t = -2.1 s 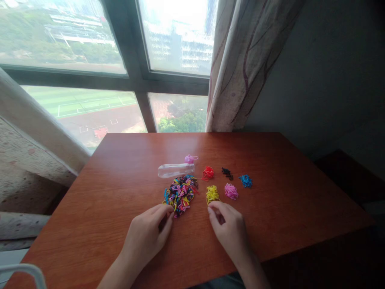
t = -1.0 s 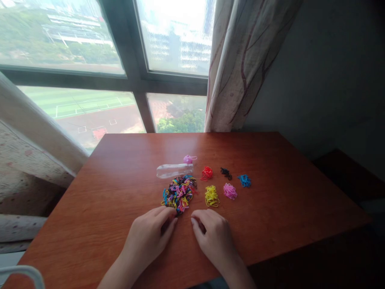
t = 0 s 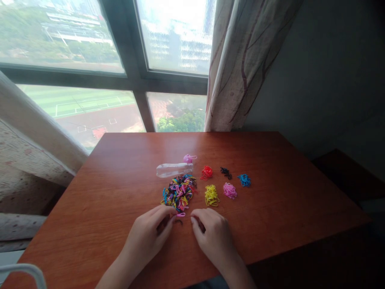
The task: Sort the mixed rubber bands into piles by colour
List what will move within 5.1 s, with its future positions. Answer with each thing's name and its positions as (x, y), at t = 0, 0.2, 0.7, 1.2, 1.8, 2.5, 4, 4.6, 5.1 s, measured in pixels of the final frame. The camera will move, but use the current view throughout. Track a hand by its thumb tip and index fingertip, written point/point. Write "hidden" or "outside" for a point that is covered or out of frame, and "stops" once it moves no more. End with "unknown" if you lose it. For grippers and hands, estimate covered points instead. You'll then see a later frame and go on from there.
pink rubber band: (180, 215) (187, 208) (230, 187) hidden hidden hidden hidden hidden hidden
black rubber band: (179, 222) (179, 222) hidden hidden (177, 221) (224, 179) hidden hidden hidden
left hand: (172, 218)/(177, 217) (179, 211)/(183, 211) (225, 187)/(226, 190) (205, 192)/(206, 193) (170, 216)/(174, 214) (170, 217)/(173, 216) (167, 213)/(171, 212) (173, 214)/(175, 212) (173, 216)/(175, 218)
right hand: (197, 218)/(192, 222) (196, 218)/(192, 222) (199, 220)/(196, 224) (196, 218)/(193, 223) (185, 226)/(182, 229) (226, 181)/(224, 184) (194, 216)/(190, 221) (195, 216)/(189, 218) (188, 217)/(184, 214)

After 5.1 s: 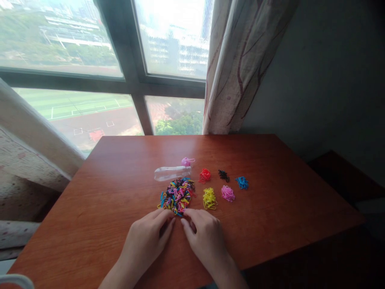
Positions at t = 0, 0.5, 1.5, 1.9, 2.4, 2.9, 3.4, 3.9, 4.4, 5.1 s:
blue rubber band: (180, 215) (179, 217) (242, 188) hidden hidden hidden hidden hidden hidden hidden
yellow rubber band: hidden hidden (184, 221) (184, 221) (184, 221) (184, 221) (179, 222) (178, 219) (193, 204) (202, 195)
left hand: (171, 221)/(173, 223) (171, 221)/(172, 223) (169, 220)/(173, 222) (170, 220)/(173, 221) (170, 221)/(174, 223) (176, 227)/(176, 225) (175, 226)/(177, 224) (171, 223)/(175, 223) (187, 206)/(189, 208) (197, 197)/(199, 200)
right hand: (186, 221)/(182, 219) (187, 220)/(183, 225) (244, 193)/(243, 194) (250, 184)/(248, 185) (225, 206)/(219, 205) (192, 221)/(187, 218) (186, 222)/(186, 221) (190, 221)/(187, 224) (190, 223)/(187, 228) (191, 221)/(187, 224)

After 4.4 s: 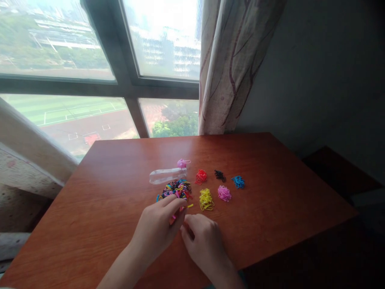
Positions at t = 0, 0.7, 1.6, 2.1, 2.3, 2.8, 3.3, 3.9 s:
yellow rubber band: (189, 206) (198, 197) hidden hidden hidden hidden hidden hidden
black rubber band: hidden hidden (175, 222) (174, 221) (175, 221) (200, 203) (219, 175) hidden
left hand: (183, 208)/(185, 210) (193, 199)/(196, 202) (168, 223)/(172, 220) (169, 222)/(173, 222) stops
right hand: (187, 226)/(184, 231) (188, 224)/(184, 227) (185, 226)/(180, 226) (186, 223)/(180, 224) (186, 222)/(180, 225) (207, 203)/(203, 204) (226, 176)/(223, 177) (202, 208)/(197, 209)

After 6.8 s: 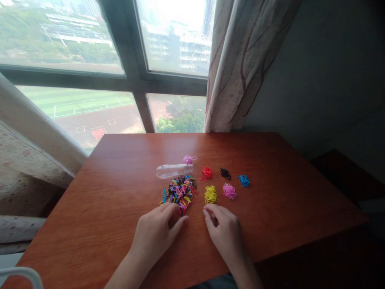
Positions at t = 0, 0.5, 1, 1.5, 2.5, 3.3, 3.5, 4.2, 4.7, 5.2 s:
pink rubber band: hidden (182, 214) (182, 214) (184, 218) (185, 218) (193, 213) (215, 204) (235, 191) hidden hidden
red rubber band: hidden hidden hidden (181, 220) (208, 170) hidden hidden hidden hidden hidden
left hand: (182, 217)/(177, 218) (176, 215)/(178, 216) (177, 220)/(181, 221) (175, 223)/(180, 224) (201, 176)/(201, 177) (188, 198)/(189, 200) (180, 212)/(187, 215) (175, 218)/(180, 219) (173, 219)/(178, 220) (180, 221)/(179, 222)
right hand: (209, 210)/(204, 212) (206, 213)/(201, 215) (195, 219)/(189, 211) (190, 219)/(185, 220) (190, 220)/(187, 224) (197, 215)/(193, 217) (219, 207)/(214, 208) (240, 191)/(238, 197) (234, 197)/(230, 203) (199, 214)/(196, 223)

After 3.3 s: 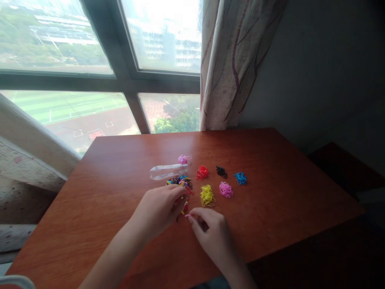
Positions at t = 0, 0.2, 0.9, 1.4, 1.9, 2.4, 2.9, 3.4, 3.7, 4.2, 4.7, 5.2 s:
pink rubber band: (187, 215) (210, 205) (231, 190) hidden hidden hidden hidden hidden hidden hidden hidden hidden
yellow rubber band: hidden hidden (182, 212) (182, 212) (182, 212) (182, 212) (181, 213) (179, 218) (178, 218) (179, 203) (208, 191) hidden
left hand: (182, 199)/(184, 201) (175, 214)/(182, 217) (170, 220)/(175, 221) (168, 222)/(174, 222) (175, 223)/(175, 224) (173, 222)/(175, 222) (173, 222)/(176, 221) (174, 222)/(176, 218) (171, 222)/(177, 221) (175, 207)/(177, 208) (203, 192)/(206, 196) (178, 199)/(183, 199)
right hand: (192, 216)/(189, 218) (214, 207)/(210, 208) (237, 189)/(235, 195) (230, 196)/(227, 202) (194, 215)/(192, 225) (191, 218)/(186, 219) (189, 216)/(184, 219) (187, 220)/(182, 222) (186, 220)/(181, 222) (187, 221)/(182, 223) (189, 222)/(186, 225) (185, 221)/(183, 225)

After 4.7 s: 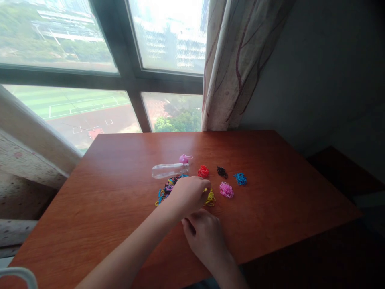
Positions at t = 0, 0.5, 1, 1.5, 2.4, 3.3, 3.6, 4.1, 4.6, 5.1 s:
black rubber band: hidden hidden (178, 215) (183, 215) (224, 172) hidden hidden hidden hidden hidden
red rubber band: hidden hidden hidden hidden (182, 212) (182, 212) (182, 212) (183, 211) (182, 210) (206, 168)
left hand: (204, 192)/(206, 195) (180, 198)/(184, 198) (168, 214)/(173, 213) (169, 215)/(173, 214) (170, 215)/(173, 215) (172, 217)/(175, 217) (177, 215)/(180, 214) (178, 214)/(181, 214) (177, 212)/(181, 212) (202, 167)/(202, 170)
right hand: (189, 221)/(186, 224) (185, 220)/(183, 224) (183, 220)/(180, 223) (191, 219)/(187, 224) (228, 174)/(226, 175) (195, 214)/(190, 219) stops

